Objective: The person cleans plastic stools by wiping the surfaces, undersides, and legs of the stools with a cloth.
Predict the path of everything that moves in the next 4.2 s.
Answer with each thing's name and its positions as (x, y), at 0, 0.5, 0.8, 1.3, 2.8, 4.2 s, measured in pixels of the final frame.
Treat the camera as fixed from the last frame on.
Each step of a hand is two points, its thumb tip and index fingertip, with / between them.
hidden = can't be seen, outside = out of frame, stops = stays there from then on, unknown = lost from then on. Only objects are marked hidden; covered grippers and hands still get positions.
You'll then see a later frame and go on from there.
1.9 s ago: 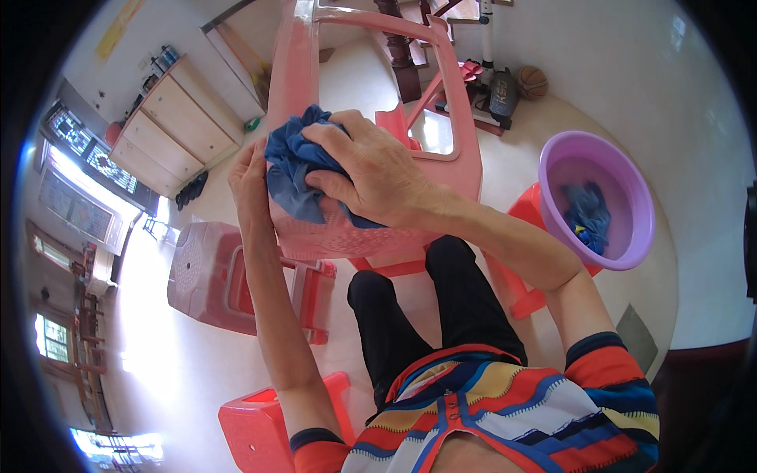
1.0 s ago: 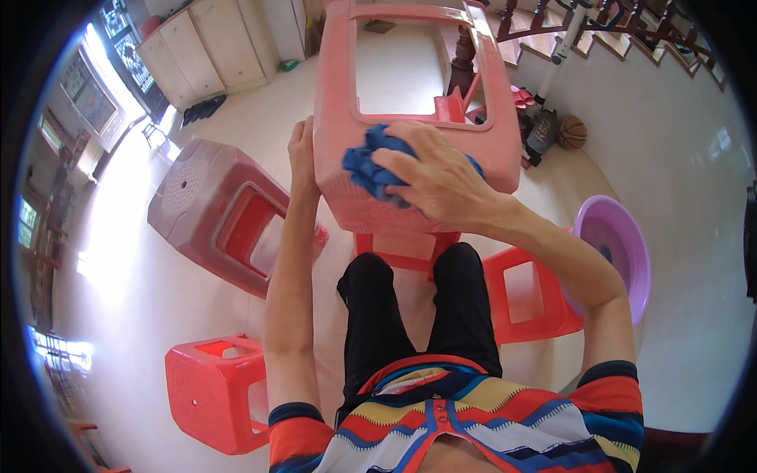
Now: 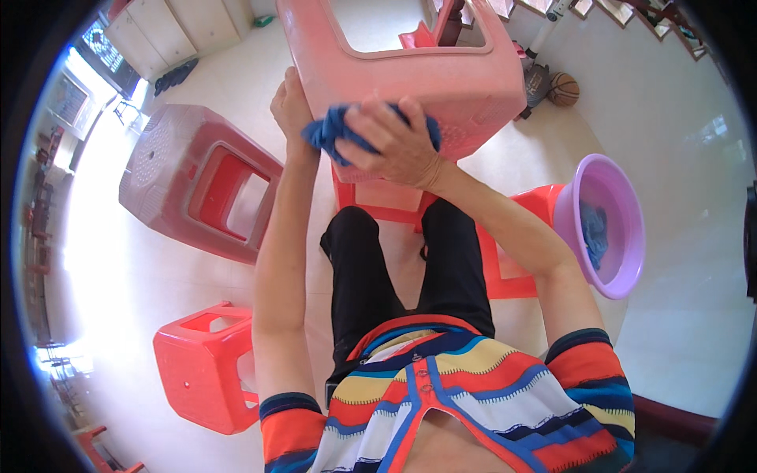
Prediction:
faded pink-red plastic stool: (402, 77) (384, 74) (405, 84) (412, 84) (408, 84) (411, 90)
blue cloth: (352, 130) (431, 127) (450, 120) (387, 127) (396, 142) (439, 143)
left hand: (289, 68)/(315, 74) (280, 70)/(283, 74) (439, 48)/(418, 31) (436, 34)/(404, 36) (433, 36)/(404, 35) (459, 68)/(415, 45)
right hand: (353, 154)/(341, 146) (441, 133)/(426, 124) (454, 132)/(472, 105) (375, 149)/(410, 120) (372, 150)/(416, 131) (449, 132)/(469, 120)

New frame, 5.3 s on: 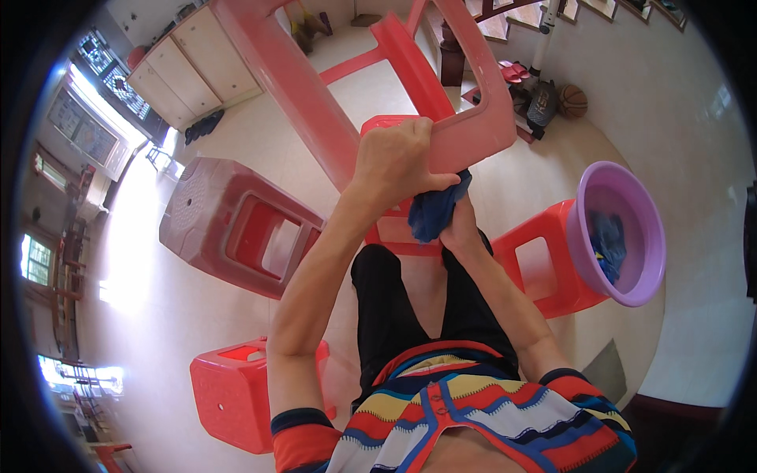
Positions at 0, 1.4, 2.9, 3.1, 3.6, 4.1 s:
faded pink-red plastic stool: (384, 101) (406, 125) (426, 141) (424, 147) (415, 137) (415, 139)
blue cloth: (435, 208) (427, 195) (404, 165) (407, 164) (380, 157) (377, 155)
left hand: (450, 181)/(427, 125) (409, 200)/(407, 200) (355, 209)/(359, 203) (389, 217)/(342, 195) (373, 193)/(330, 175) (378, 196)/(336, 179)
right hand: (460, 176)/(432, 174) (429, 202)/(433, 179) (379, 178)/(372, 160) (378, 174)/(376, 161) (384, 163)/(377, 150) (375, 164)/(372, 148)

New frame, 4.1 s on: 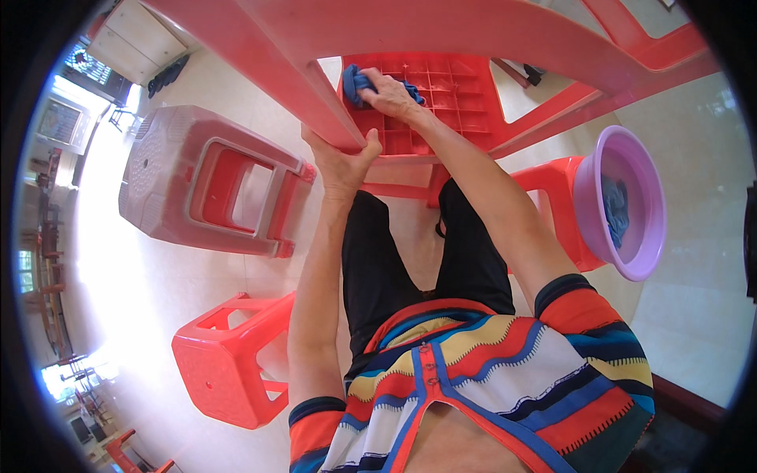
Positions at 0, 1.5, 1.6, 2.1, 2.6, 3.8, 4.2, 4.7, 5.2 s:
blue cloth: (367, 86) (371, 89) (375, 105) (392, 107) (389, 107) (383, 110) stops
right hand: (363, 96)/(361, 79) (371, 92)/(376, 81) (363, 135)/(362, 118) (362, 135)/(357, 122) (359, 133)/(365, 122) (369, 148)/(363, 143) (366, 149)/(362, 146) (369, 149)/(366, 146) (385, 138)/(394, 116)

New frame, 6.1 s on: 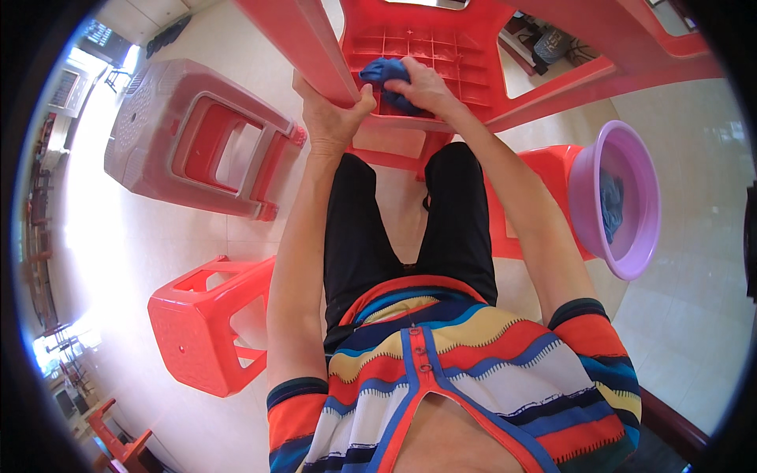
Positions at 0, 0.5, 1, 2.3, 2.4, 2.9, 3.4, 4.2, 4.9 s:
blue cloth: (388, 80) (388, 95) (386, 93) (409, 92) (411, 97) (403, 105) (408, 101) (424, 94) (435, 96)
right hand: (388, 85)/(401, 70) (387, 107)/(389, 98) (383, 117)/(385, 106) (411, 102)/(416, 83) (413, 105)/(417, 88) (399, 113)/(416, 103) (409, 103)/(416, 91) (428, 102)/(440, 78) (418, 87)/(427, 69)

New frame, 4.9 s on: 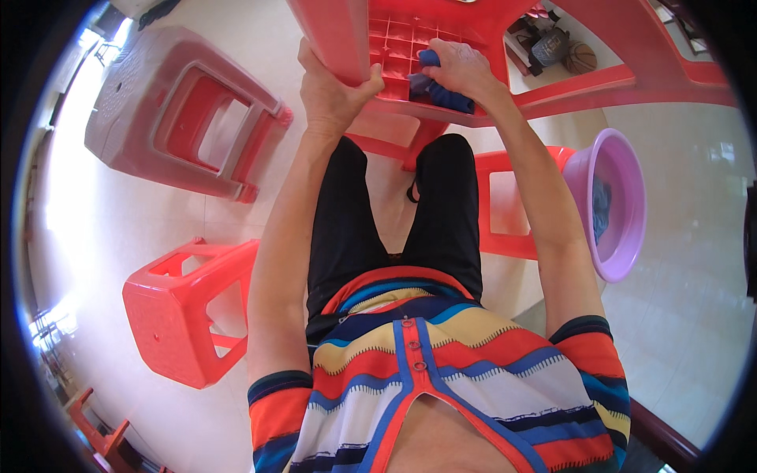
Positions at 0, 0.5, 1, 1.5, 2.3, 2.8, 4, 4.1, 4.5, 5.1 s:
blue cloth: (438, 85) (414, 83) (415, 76) (415, 67) (428, 83) (434, 87) (410, 73) (417, 73) (412, 78) (399, 61)
right hand: (422, 75)/(433, 58) (399, 96)/(416, 87) (383, 100)/(380, 87) (409, 47)/(408, 45) (371, 83)/(385, 65) (372, 79)/(388, 62) (388, 84)/(391, 42) (387, 81)/(391, 40) (370, 58)/(384, 44) (382, 63)/(391, 50)

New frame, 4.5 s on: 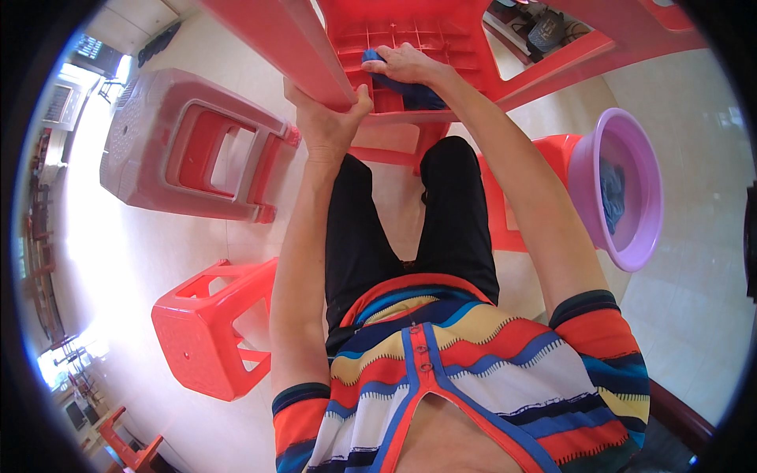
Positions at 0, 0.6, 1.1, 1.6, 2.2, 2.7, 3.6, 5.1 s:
faded pink-red plastic stool: (412, 35) (416, 30) (414, 27) (413, 27) (410, 18) (403, 25) (399, 31) (402, 23)
blue cloth: (405, 85) (390, 70) (404, 72) (409, 73) (398, 60) (399, 68) (389, 68) (407, 58)
right hand: (359, 72)/(373, 55) (373, 75)/(381, 59) (366, 56)/(383, 45) (366, 56)/(373, 39) (358, 28)/(371, 0) (360, 42)/(362, 14) (347, 36)/(342, 11) (377, 17)/(391, 13)

